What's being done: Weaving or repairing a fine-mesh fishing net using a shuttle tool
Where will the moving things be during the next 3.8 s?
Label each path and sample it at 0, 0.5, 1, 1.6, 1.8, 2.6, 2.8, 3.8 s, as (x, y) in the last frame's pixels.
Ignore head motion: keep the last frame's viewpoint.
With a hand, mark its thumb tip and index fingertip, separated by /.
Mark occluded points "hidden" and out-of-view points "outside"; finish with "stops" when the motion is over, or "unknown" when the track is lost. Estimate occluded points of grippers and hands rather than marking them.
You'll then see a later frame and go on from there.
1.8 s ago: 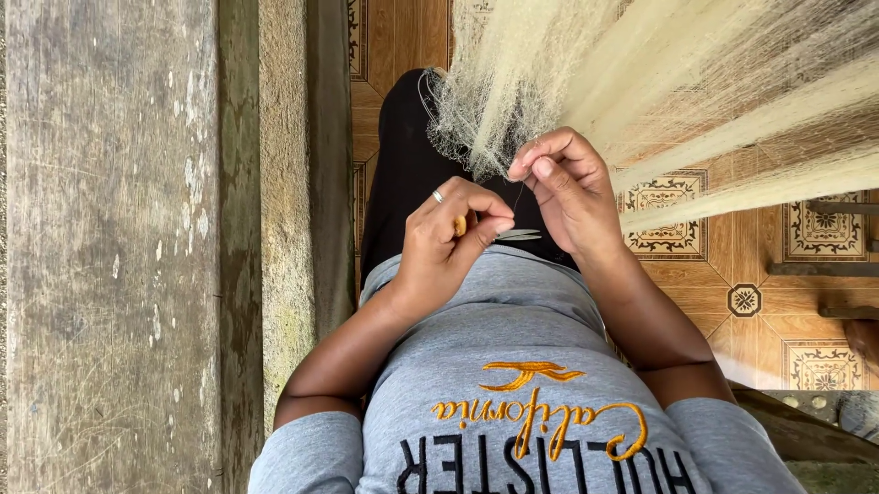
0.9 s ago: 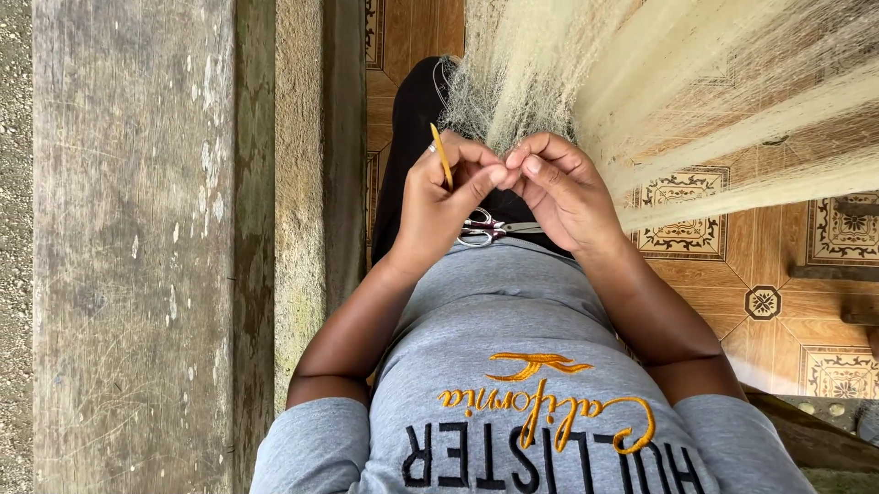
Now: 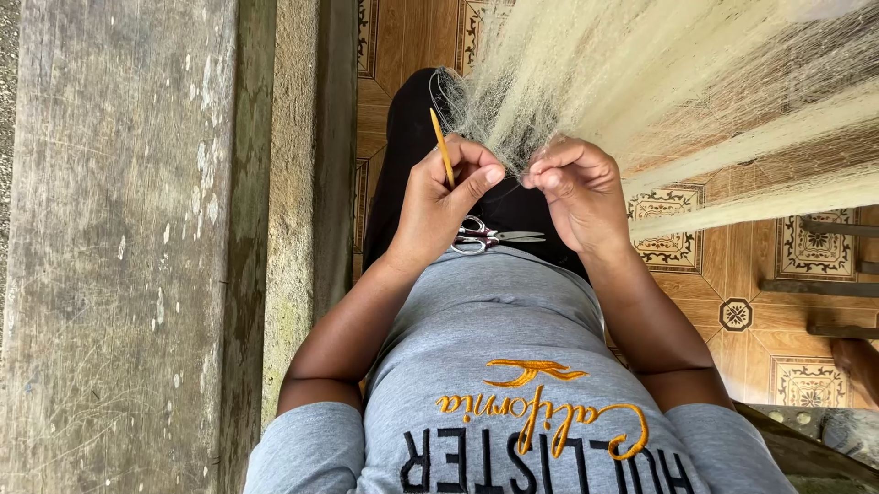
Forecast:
yellow netting shuttle: (444, 151) (452, 155) (449, 149) (454, 153) (482, 193) (439, 217) (429, 201) (417, 110)
left hand: (501, 166)/(497, 167) (499, 169)/(498, 172) (496, 161)/(496, 166) (504, 164)/(494, 153) (542, 211)/(512, 162) (497, 204)/(505, 204) (508, 206)/(521, 206) (497, 124)/(506, 130)
right hand: (538, 177)/(537, 168) (569, 159)/(560, 159) (537, 186)/(540, 151) (560, 163)/(550, 161) (562, 158)/(547, 162) (546, 160)/(544, 164) (543, 161)/(540, 169) (533, 188)/(529, 177)

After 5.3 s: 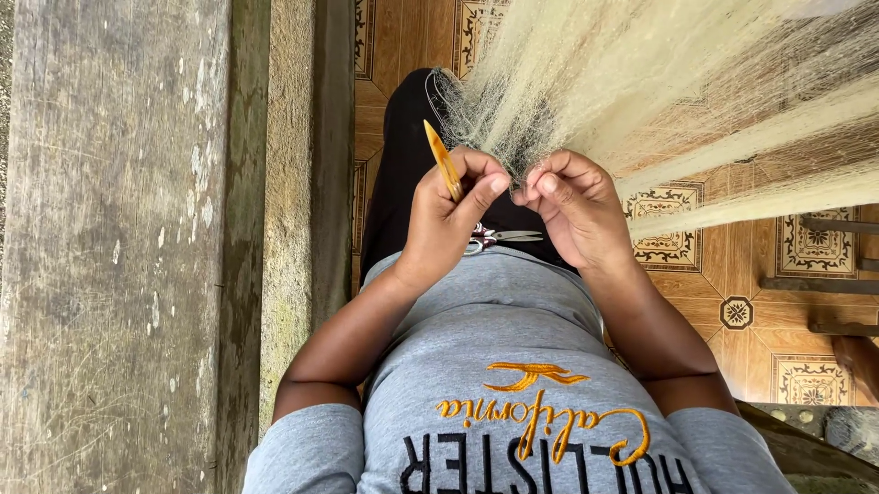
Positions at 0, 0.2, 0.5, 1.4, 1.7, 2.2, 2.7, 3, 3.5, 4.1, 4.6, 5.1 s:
yellow netting shuttle: (445, 163) (446, 164) (452, 168) (437, 160) (449, 154) (433, 144) (437, 142) (449, 146) (443, 139) (436, 129) (438, 135) (443, 135)
left hand: (504, 173)/(504, 175) (503, 175)/(502, 178) (518, 186)/(512, 173) (499, 165)/(496, 171) (520, 176)/(511, 159) (481, 154)/(485, 163) (483, 152)/(485, 162) (498, 156)/(497, 166) (509, 153)/(509, 156) (488, 139)/(494, 148) stops
right hand: (541, 182)/(535, 179) (541, 179)/(536, 177) (539, 179)/(532, 175) (532, 181)/(529, 172) (534, 177)/(525, 170) (551, 157)/(539, 156) (525, 167)/(523, 147) (528, 169)/(532, 155) (511, 173)/(521, 165) (544, 143)/(537, 143) (547, 139)/(529, 124) (530, 162)/(532, 143)

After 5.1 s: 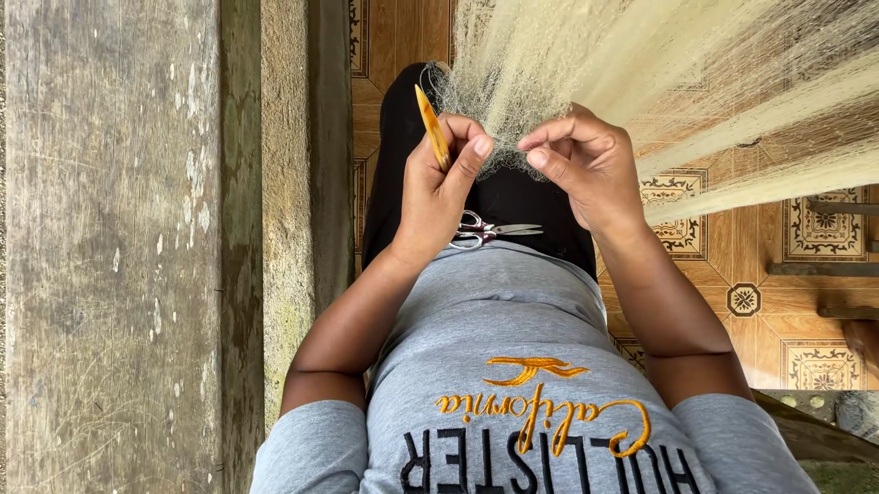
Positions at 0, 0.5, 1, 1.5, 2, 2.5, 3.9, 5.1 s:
yellow netting shuttle: (434, 130) (444, 163) (394, 189) (487, 174) (495, 180) (489, 181) (552, 219) (564, 375)
pale fine-mesh fishing net: (582, 71) (582, 77) (589, 75) (594, 74) (595, 68) (592, 72) (603, 65) (572, 68)
left hand: (486, 136)/(485, 146) (500, 168)/(500, 161) (425, 167)/(462, 158) (471, 193)/(482, 149) (465, 191)/(471, 183) (460, 183)/(468, 182) (535, 212)/(545, 208) (580, 352)/(589, 358)
right hand: (525, 155)/(526, 135) (538, 176)/(543, 167) (550, 163)/(555, 159) (549, 164)/(556, 161) (547, 170)/(549, 165) (533, 180)/(540, 173) (511, 214)/(529, 199) (537, 175)/(544, 172)

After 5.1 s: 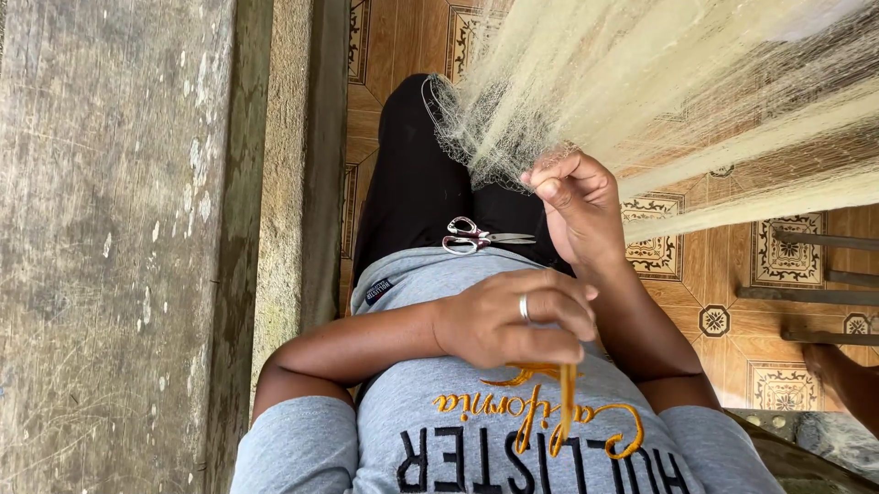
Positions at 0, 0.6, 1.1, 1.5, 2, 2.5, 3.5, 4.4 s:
yellow netting shuttle: (567, 377) (511, 235) (499, 240) (493, 250) (505, 272) (501, 265) (513, 273) (498, 219)
left hand: (582, 356)/(592, 360) (498, 244)/(512, 236) (499, 242)/(513, 226) (497, 239)/(517, 222) (507, 263)/(528, 248) (502, 252)/(528, 240) (514, 243)/(536, 236) (486, 204)/(493, 188)
right hand: (539, 187)/(545, 184) (540, 194)/(548, 190) (532, 202)/(536, 197) (529, 204)/(531, 198) (538, 183)/(541, 177) (532, 183)/(535, 177) (534, 179)/(537, 173) (540, 192)/(542, 182)

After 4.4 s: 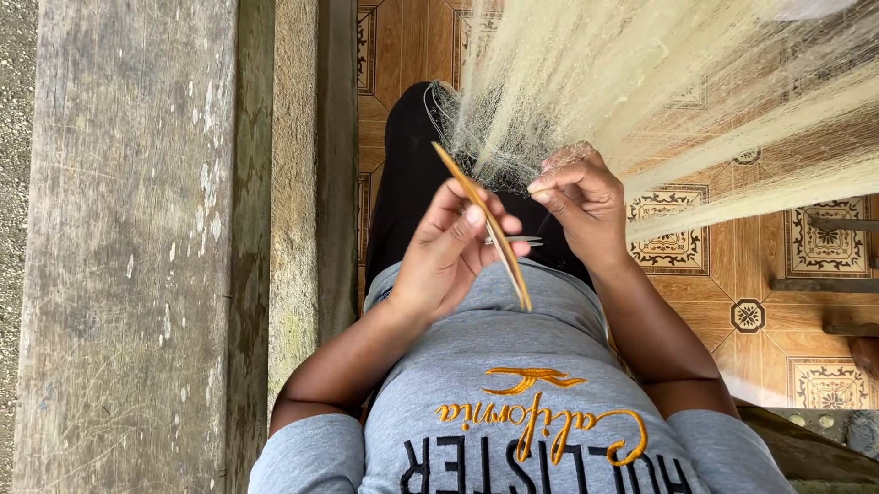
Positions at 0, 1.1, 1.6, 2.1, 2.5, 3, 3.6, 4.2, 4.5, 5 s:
yellow netting shuttle: (492, 224) (461, 206) (439, 223) (404, 198) (354, 220) (402, 207) (424, 203) (451, 183) (445, 186) (439, 193)
pale fine-mesh fishing net: (582, 88) (588, 91) (590, 93) (590, 89) (591, 88) (592, 88) (589, 89) (567, 104) stops
left hand: (478, 210)/(486, 193) (492, 217)/(482, 166) (478, 231)/(451, 245) (438, 190)/(419, 227) (394, 199)/(381, 233) (434, 197)/(415, 231) (446, 194)/(427, 223) (505, 203)/(500, 194) (480, 196)/(482, 204) (467, 202)/(471, 211)
right hand: (536, 194)/(538, 184) (542, 183)/(548, 174) (541, 190)/(545, 180) (543, 192)/(547, 180) (543, 192)/(545, 180) (544, 193)/(549, 182) (546, 184)/(550, 182) (513, 212)/(521, 200) (529, 200)/(533, 191) (555, 190)/(547, 189)

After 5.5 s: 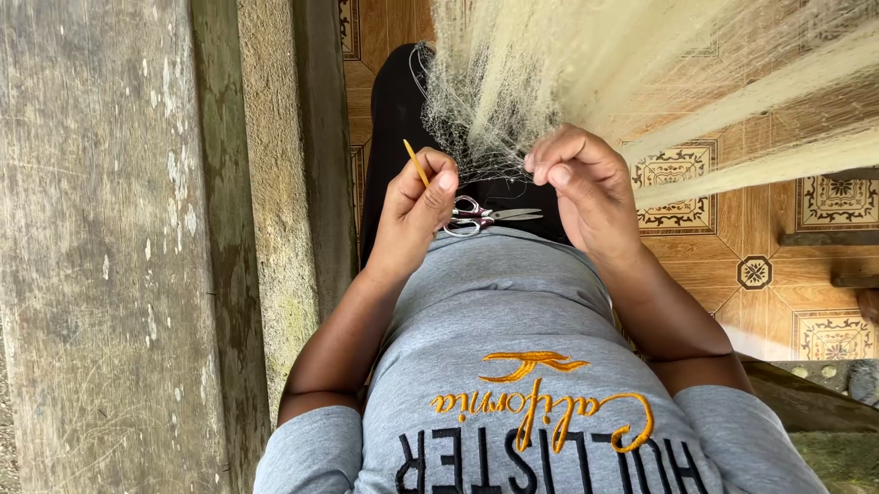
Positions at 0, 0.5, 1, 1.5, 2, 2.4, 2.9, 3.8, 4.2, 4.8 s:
yellow netting shuttle: (418, 165) (413, 154) (434, 143) (440, 205) (476, 251) (452, 273) (396, 262) (485, 308) (445, 172) (445, 151)
pale fine-mesh fishing net: (577, 66) (586, 76) (584, 77) (596, 80) (594, 67) (590, 54) (581, 57) (581, 52) (585, 46) (565, 51)
left hand: (451, 172)/(457, 185) (446, 161)/(450, 177) (472, 148)/(468, 155) (486, 209)/(473, 173) (514, 272)/(489, 272) (489, 284)/(450, 290) (444, 270)/(396, 282) (489, 315)/(468, 305) (487, 184)/(468, 156) (497, 162)/(489, 162)
right hand: (552, 171)/(542, 176) (527, 188)/(514, 163) (536, 171)/(520, 164) (540, 167)/(524, 157) (542, 163)/(529, 150) (549, 150)/(539, 142) (566, 142)/(556, 141) (545, 163)/(551, 150) (561, 155)/(559, 149) (552, 151)/(546, 143)

